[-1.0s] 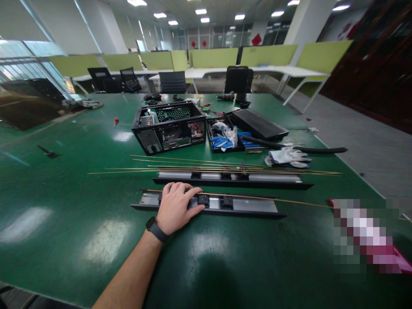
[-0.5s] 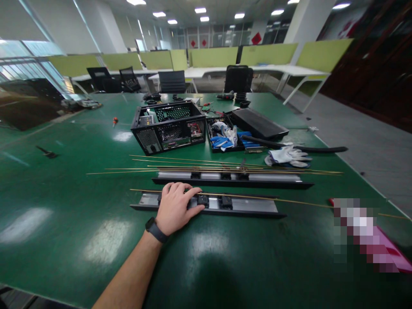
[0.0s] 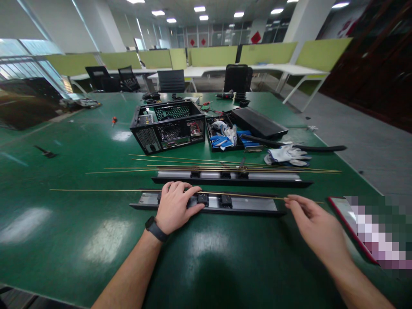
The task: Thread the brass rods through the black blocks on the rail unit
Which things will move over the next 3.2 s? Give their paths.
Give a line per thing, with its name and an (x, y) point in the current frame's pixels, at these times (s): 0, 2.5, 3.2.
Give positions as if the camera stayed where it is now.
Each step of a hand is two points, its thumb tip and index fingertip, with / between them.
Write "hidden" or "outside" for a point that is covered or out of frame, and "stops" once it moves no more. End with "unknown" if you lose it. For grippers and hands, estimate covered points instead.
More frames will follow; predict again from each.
long thin brass rod: (190, 192) (226, 195) (156, 190)
right hand: (292, 201)/(288, 198) (351, 198)/(347, 205) (248, 200)/(245, 194)

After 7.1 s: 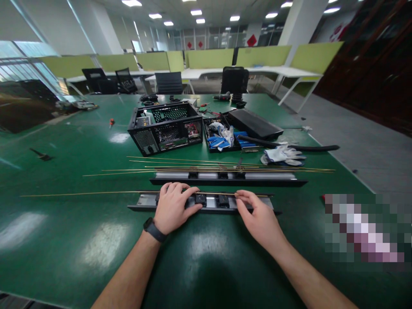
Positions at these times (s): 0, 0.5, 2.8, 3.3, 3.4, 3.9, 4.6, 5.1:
long thin brass rod: (151, 191) (152, 192) hidden hidden hidden (194, 193) (140, 192) (138, 192)

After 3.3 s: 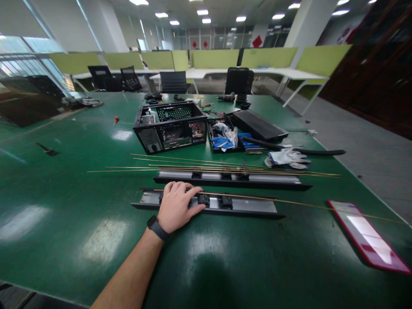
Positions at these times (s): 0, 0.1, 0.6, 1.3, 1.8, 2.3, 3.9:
long thin brass rod: hidden hidden (196, 192) (145, 190) (142, 190) (143, 190) (189, 192)
left hand: (203, 203)/(202, 190) (203, 203)/(202, 191) (203, 204)/(202, 191) (203, 204)/(202, 190) (203, 203)/(202, 190) (203, 203)/(202, 191) (234, 210)/(231, 194)

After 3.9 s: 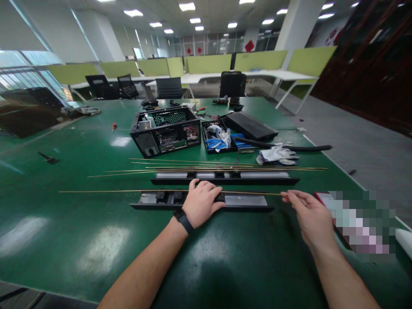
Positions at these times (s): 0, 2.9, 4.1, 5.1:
long thin brass rod: (184, 191) (223, 193) (219, 193) (200, 192)
small black block: (161, 197) (160, 196) (142, 196) (142, 196)
left hand: (225, 205)/(222, 191) (189, 204)/(186, 187) (211, 203)/(207, 190) (219, 202)/(217, 191)
right hand: (287, 192)/(288, 191) (325, 199)/(355, 194) (323, 198)/(352, 194) (311, 193)/(330, 191)

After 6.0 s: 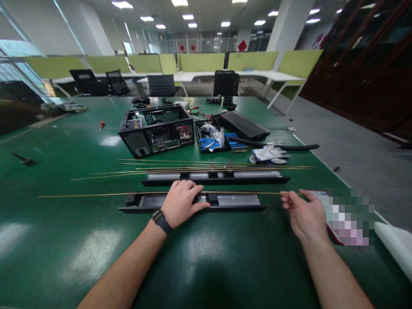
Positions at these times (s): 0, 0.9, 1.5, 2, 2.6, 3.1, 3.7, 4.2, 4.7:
long thin brass rod: (171, 193) (165, 193) (150, 193) (156, 192) (164, 193) (170, 192) (190, 193) hidden hidden
small black block: (133, 200) (133, 200) (133, 200) (143, 200) (152, 200) (164, 200) (167, 200) stops
left hand: (208, 204)/(202, 190) (205, 204)/(198, 192) (208, 206)/(201, 189) (148, 196)/(143, 187) (150, 201)/(155, 190) (166, 200)/(171, 188) (172, 199)/(177, 185) (174, 199)/(179, 186) (174, 200)/(181, 188)
right hand: (286, 191)/(300, 189) (270, 189)/(283, 187) (256, 190)/(261, 189) (258, 190)/(261, 190) (266, 191)/(269, 190) (268, 190)/(272, 190) (295, 192)/(302, 190) unknown

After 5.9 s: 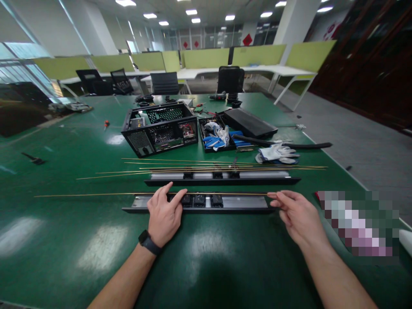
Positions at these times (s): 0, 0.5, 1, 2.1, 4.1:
long thin brass rod: (165, 194) (203, 193) (222, 194) (149, 193) (200, 193)
right hand: (275, 191)/(281, 193) (326, 194)/(336, 193) (355, 198)/(363, 198) (261, 190)/(266, 193) (324, 195)/(331, 194)

